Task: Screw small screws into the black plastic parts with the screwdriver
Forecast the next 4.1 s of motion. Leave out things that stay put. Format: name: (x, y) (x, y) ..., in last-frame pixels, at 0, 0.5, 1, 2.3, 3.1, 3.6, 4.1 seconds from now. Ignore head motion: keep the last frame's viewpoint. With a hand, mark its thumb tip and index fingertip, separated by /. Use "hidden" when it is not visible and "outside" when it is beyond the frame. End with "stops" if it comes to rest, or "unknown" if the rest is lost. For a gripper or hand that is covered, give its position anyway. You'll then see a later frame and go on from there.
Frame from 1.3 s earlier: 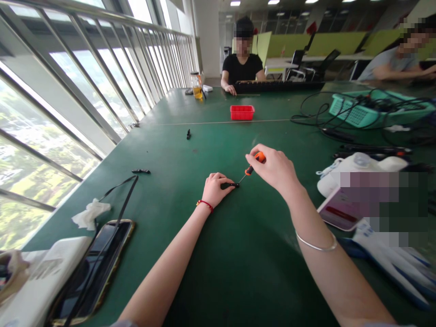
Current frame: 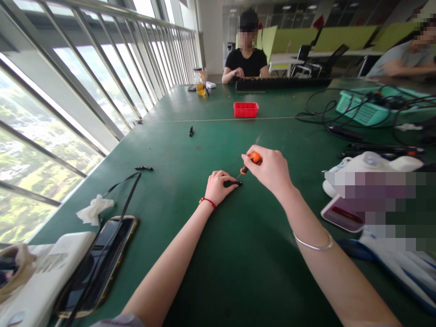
right hand: (244, 156)/(247, 163) (241, 157)/(246, 152) (238, 156)/(245, 157) (233, 156)/(239, 162) (236, 153)/(241, 158) (241, 157)/(242, 153) (238, 153)/(244, 161)

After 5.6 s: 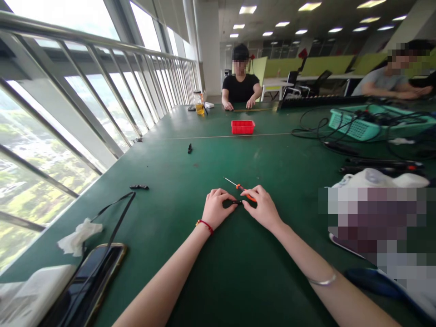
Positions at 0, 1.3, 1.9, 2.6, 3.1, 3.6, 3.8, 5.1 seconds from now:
left hand: (235, 205)/(235, 202) (237, 203)/(239, 202) (236, 204)/(237, 204) (235, 204)/(237, 205) (236, 204)/(237, 204) (235, 202)/(235, 202) (235, 202)/(235, 202) (237, 211)/(239, 211)
right hand: (245, 201)/(241, 197) (242, 204)/(240, 203) (242, 204)/(241, 203) (241, 205)/(240, 201) (242, 203)/(240, 203) (252, 195)/(248, 191) stops

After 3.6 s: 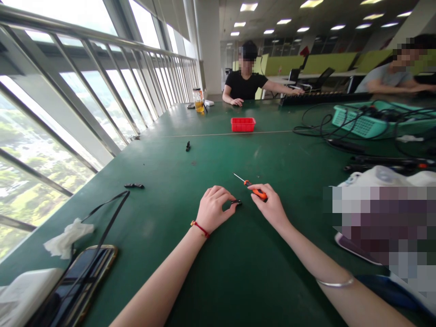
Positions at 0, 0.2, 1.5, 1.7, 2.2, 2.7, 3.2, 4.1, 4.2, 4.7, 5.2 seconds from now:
orange and black screwdriver: (250, 186) (250, 187) (249, 188) (249, 188) (249, 188) (248, 188) (249, 188) (256, 186) (257, 186) (260, 184) (253, 180)
small black plastic part: (236, 202) (237, 202) (238, 210) (199, 202) (157, 213) (157, 212) (158, 212) (210, 203) (227, 200) (233, 204) (232, 203)
left hand: (235, 202)/(235, 203) (235, 203)/(235, 202) (237, 211)/(239, 212) (201, 207)/(201, 206) (156, 209)/(153, 210) (158, 213)/(155, 210) (157, 213)/(154, 209) (210, 204)/(209, 202) (226, 201)/(225, 200) (234, 206)/(233, 204) (234, 206)/(233, 202)
right hand: (253, 195)/(249, 190) (254, 195)/(248, 191) (253, 197)/(247, 193) (254, 198)/(247, 193) (253, 197)/(247, 193) (253, 197)/(247, 193) (253, 198)/(247, 193) (259, 192)/(255, 186) (260, 190)/(257, 185) (264, 186)/(265, 182) (253, 161)/(258, 167)

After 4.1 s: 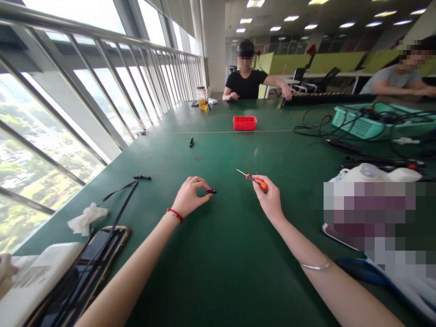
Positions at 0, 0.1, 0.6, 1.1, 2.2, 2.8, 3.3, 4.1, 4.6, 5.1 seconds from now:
orange and black screwdriver: (253, 179) (255, 179) (256, 177) (249, 172) (244, 175) stops
small black plastic part: (211, 192) (226, 190) (231, 194) (230, 193) (230, 195) stops
white and blue work glove: (395, 278) (395, 278) (395, 278) (395, 278) (395, 278) (395, 278) (395, 278) (395, 278) (390, 306) outside
left hand: (211, 194)/(210, 192) (226, 192)/(225, 191) (233, 197)/(231, 195) (232, 197)/(231, 194) (233, 196)/(231, 196) (232, 197)/(232, 195) (232, 197)/(232, 196) (252, 221)/(245, 223) unknown
right hand: (255, 184)/(252, 179) (257, 183)/(254, 178) (260, 179)/(261, 175) (250, 154)/(255, 160) (246, 163)/(244, 162) (239, 159)/(245, 171) (243, 165)/(245, 164) (238, 162)/(242, 169) (239, 167)/(240, 165) (239, 169)/(241, 166)

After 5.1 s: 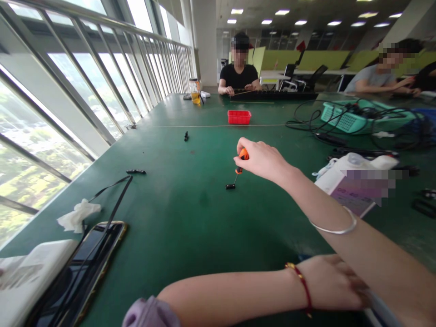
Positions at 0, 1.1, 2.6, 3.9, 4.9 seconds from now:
white and blue work glove: (368, 295) (295, 255) (317, 271) (313, 272) (313, 272)
left hand: (357, 297)/(352, 294) (271, 239)/(280, 227) (324, 321)/(328, 302) (232, 189)/(232, 186) (232, 188)/(232, 186)
right hand: (238, 160)/(240, 157) (233, 157)/(238, 162) (229, 160)/(236, 166) (243, 154)/(243, 157) (246, 157)/(246, 157)

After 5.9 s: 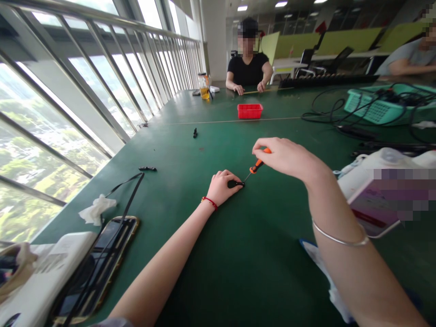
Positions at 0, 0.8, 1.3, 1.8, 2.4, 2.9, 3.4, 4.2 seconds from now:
orange and black screwdriver: (255, 167) (255, 166) (255, 164) (255, 158) (248, 163) stops
right hand: (256, 154)/(257, 156) (254, 155)/(256, 156) (253, 152)/(257, 157) (252, 146)/(256, 154) (245, 151)/(248, 158) (245, 152)/(247, 159) (244, 151)/(247, 159) (241, 154)/(245, 155)

